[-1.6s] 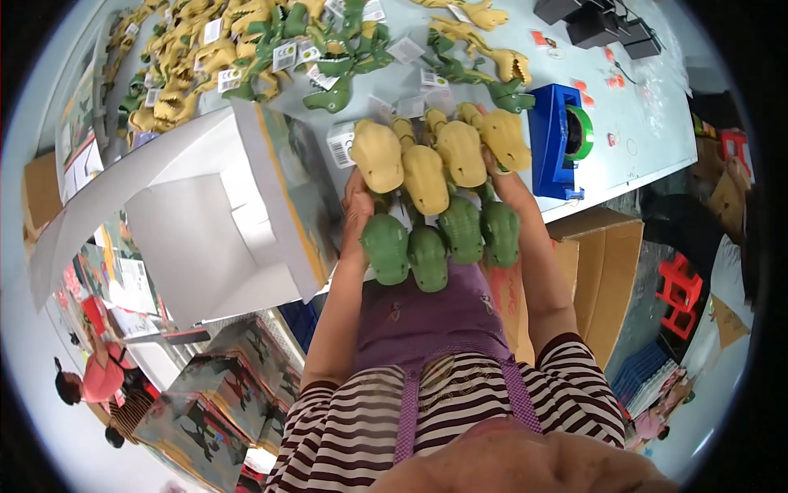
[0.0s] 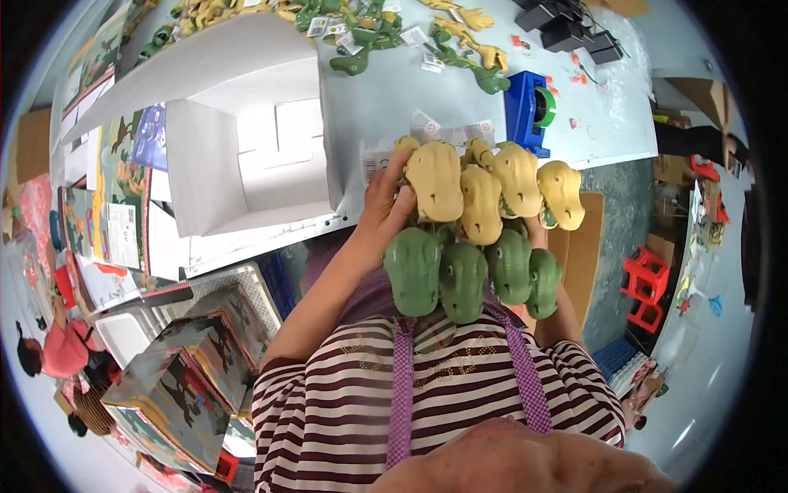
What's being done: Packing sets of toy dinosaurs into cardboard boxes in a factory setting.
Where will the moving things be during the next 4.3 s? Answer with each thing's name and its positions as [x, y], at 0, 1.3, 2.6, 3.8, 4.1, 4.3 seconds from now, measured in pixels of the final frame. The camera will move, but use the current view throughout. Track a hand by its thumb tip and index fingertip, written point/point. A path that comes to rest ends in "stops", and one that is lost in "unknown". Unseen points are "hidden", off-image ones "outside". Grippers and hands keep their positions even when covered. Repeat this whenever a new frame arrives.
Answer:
bunch of yellow and green toy dinosaurs: [478, 224] [195, 147] [277, 149] [412, 132] [466, 127] [463, 133]
dinosaur-printed cardboard box: [252, 154] hidden [301, 21] outside [422, 31] [388, 55]
left hand: [410, 191]/[403, 153] [137, 176]/[113, 150] [186, 82]/[151, 28] [276, 92]/[249, 23] [336, 107]/[289, 16] [373, 114]/[322, 8]
right hand: [496, 226]/[508, 190] [269, 57]/[268, 24] [359, 78]/[440, 14] [475, 114]/[459, 100] [529, 83]/[502, 76] [508, 71]/[473, 66]

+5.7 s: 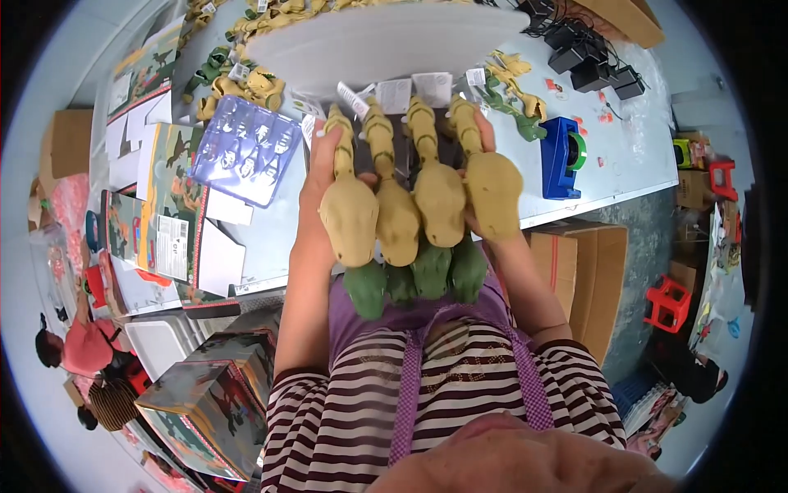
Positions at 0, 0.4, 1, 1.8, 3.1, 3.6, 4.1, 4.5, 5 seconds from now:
bunch of yellow and green toy dinosaurs: [416, 210] [398, 235] [395, 222] [403, 222] [384, 195] [384, 196] [387, 191] [389, 196] [396, 187]
dinosaur-printed cardboard box: [400, 129] [369, 175] [381, 184] [381, 184] [381, 184] [381, 184] [381, 184] [381, 184] [391, 182]
left hand: [362, 182]/[338, 128] [345, 236]/[314, 191] [318, 244]/[312, 193] [335, 299]/[376, 294] [343, 250]/[350, 192] [378, 257]/[392, 220] [383, 254]/[385, 212] [322, 239]/[290, 197] [359, 216]/[340, 178]
right hand: [443, 170]/[475, 112] [420, 196]/[435, 144] [408, 187]/[415, 134] [459, 217]/[453, 193] [402, 182]/[427, 171] [403, 207]/[418, 178] [384, 201]/[382, 161] [356, 239]/[347, 187] [368, 239]/[352, 191]

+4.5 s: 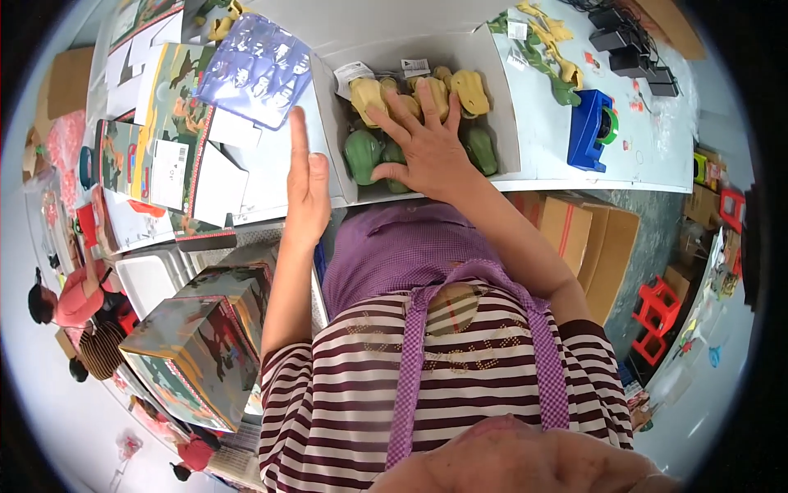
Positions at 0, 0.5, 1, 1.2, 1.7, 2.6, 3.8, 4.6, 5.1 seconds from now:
dinosaur-printed cardboard box: [416, 117] [423, 110] [419, 109] [418, 110] [408, 111] [414, 101] [412, 94] [398, 88] [401, 95]
left hand: [343, 160]/[310, 111] [382, 143]/[366, 100] [389, 138]/[369, 95] [407, 140]/[387, 94] [404, 136]/[393, 93] [342, 91]/[341, 62] [408, 185]/[416, 144] [391, 174]/[393, 141] [384, 186]/[389, 150]

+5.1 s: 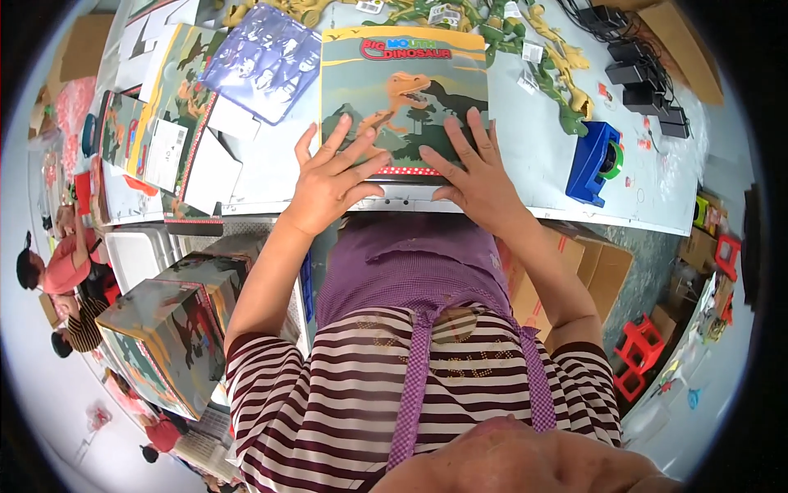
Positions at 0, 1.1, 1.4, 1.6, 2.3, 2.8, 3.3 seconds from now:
dinosaur-printed cardboard box: [404, 105] [448, 73] [448, 73] [446, 71] [446, 74] [450, 74] [451, 79]
piece of clear tape: hidden hidden hidden [589, 198] [577, 204] [487, 192] [467, 139]
left hand: [375, 195]/[384, 160] [415, 143]/[436, 124] [414, 142]/[432, 122] [412, 141]/[429, 122] [410, 141]/[425, 120] [418, 148]/[438, 128] [434, 149]/[451, 129]
right hand: [437, 196]/[421, 154] [599, 188]/[587, 192] [601, 193]/[591, 195] [597, 207]/[588, 206] [579, 207]/[572, 206] [495, 191]/[491, 190] [466, 150]/[472, 130]

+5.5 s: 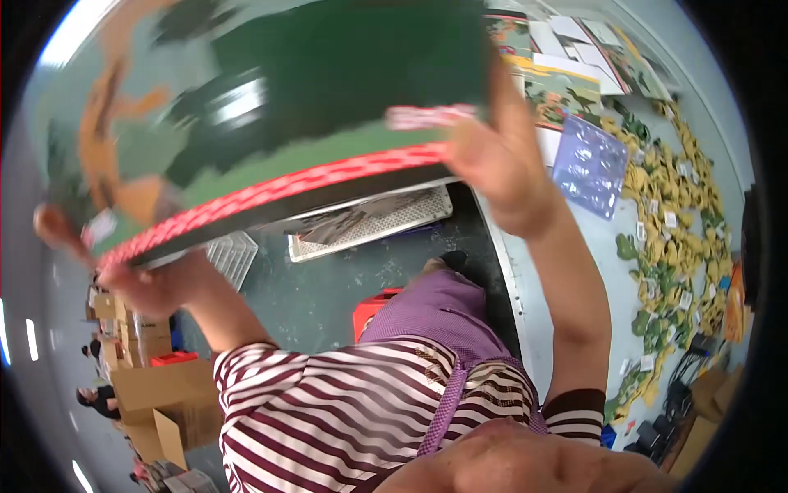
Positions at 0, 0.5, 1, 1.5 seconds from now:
dinosaur-printed cardboard box: [265, 117] [164, 211] [220, 188] [216, 186]
left hand: [100, 303]/[59, 215] [141, 276]/[131, 257] [175, 238]/[167, 225] [168, 220]/[167, 207]
right hand: [417, 99]/[407, 33] [220, 214]/[217, 172] [256, 271]/[246, 252] [387, 262]/[383, 249]

